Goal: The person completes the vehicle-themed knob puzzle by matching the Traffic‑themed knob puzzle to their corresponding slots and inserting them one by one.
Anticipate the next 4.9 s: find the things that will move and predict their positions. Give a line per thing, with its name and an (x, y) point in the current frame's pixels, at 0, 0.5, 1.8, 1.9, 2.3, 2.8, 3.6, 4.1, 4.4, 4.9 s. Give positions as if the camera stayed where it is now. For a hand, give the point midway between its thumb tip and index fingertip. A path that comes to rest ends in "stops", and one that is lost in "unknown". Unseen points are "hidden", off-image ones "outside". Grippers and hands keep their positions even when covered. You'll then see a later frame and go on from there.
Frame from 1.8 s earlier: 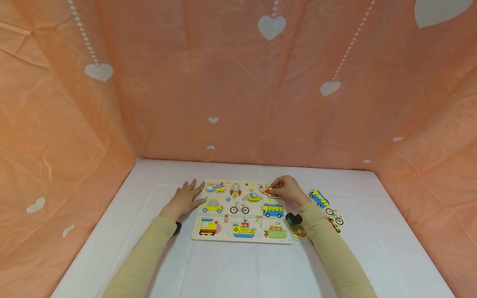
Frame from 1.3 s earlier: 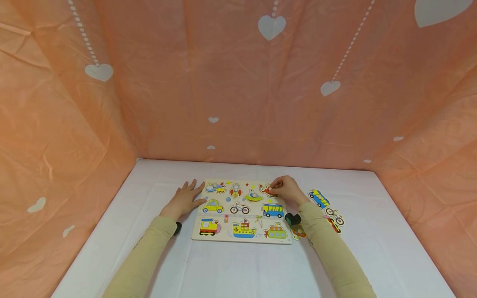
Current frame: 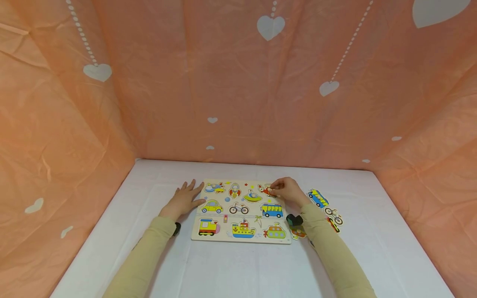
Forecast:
yellow car puzzle piece: hidden hidden (308, 222) (308, 222) (308, 222) (308, 222) (308, 221) (308, 220) (307, 219) (302, 213)
right hand: (267, 191) (278, 191) (308, 210) (308, 211) (308, 216) (308, 219) (307, 220) (306, 219) (307, 217) (301, 211)

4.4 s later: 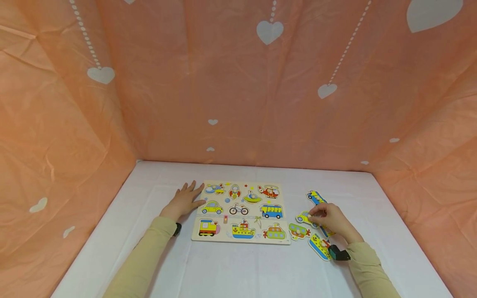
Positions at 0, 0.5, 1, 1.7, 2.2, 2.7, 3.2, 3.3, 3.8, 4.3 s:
yellow car puzzle piece: (306, 219) (301, 213) (287, 208) (259, 205) (240, 207) (227, 207) (220, 207) (218, 207) (213, 208) (211, 208)
right hand: (306, 218) (300, 212) (285, 206) (258, 204) (238, 205) (225, 205) (216, 206) (215, 206) (210, 208) (208, 207)

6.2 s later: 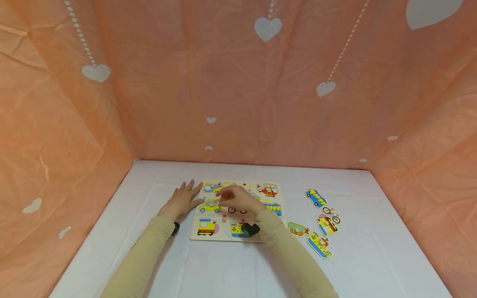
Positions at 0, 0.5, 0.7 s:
right hand: (214, 200) (233, 196) unknown

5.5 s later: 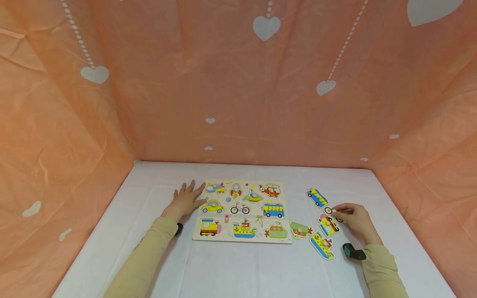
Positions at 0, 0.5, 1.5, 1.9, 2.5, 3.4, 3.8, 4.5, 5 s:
bicycle puzzle piece: (333, 214) (333, 212) (328, 207) (312, 202) (285, 201) (253, 206) (245, 208) (240, 208) (239, 208)
right hand: (330, 213) (330, 212) (324, 205) (308, 203) (281, 201) (248, 205) (240, 208) (235, 208) (234, 209)

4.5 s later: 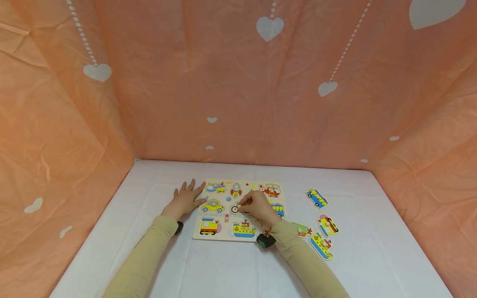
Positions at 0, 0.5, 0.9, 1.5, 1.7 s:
right hand: (235, 208) (234, 208) (236, 207) (250, 201) (254, 199)

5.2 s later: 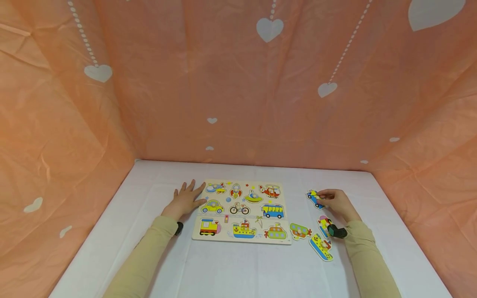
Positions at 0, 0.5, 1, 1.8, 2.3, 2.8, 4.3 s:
blue and yellow bus puzzle piece: (317, 199) (317, 199) (317, 199) (316, 199) (313, 200) (309, 202) (285, 207)
right hand: (314, 199) (314, 198) (314, 199) (313, 199) (311, 200) (307, 200) (281, 206)

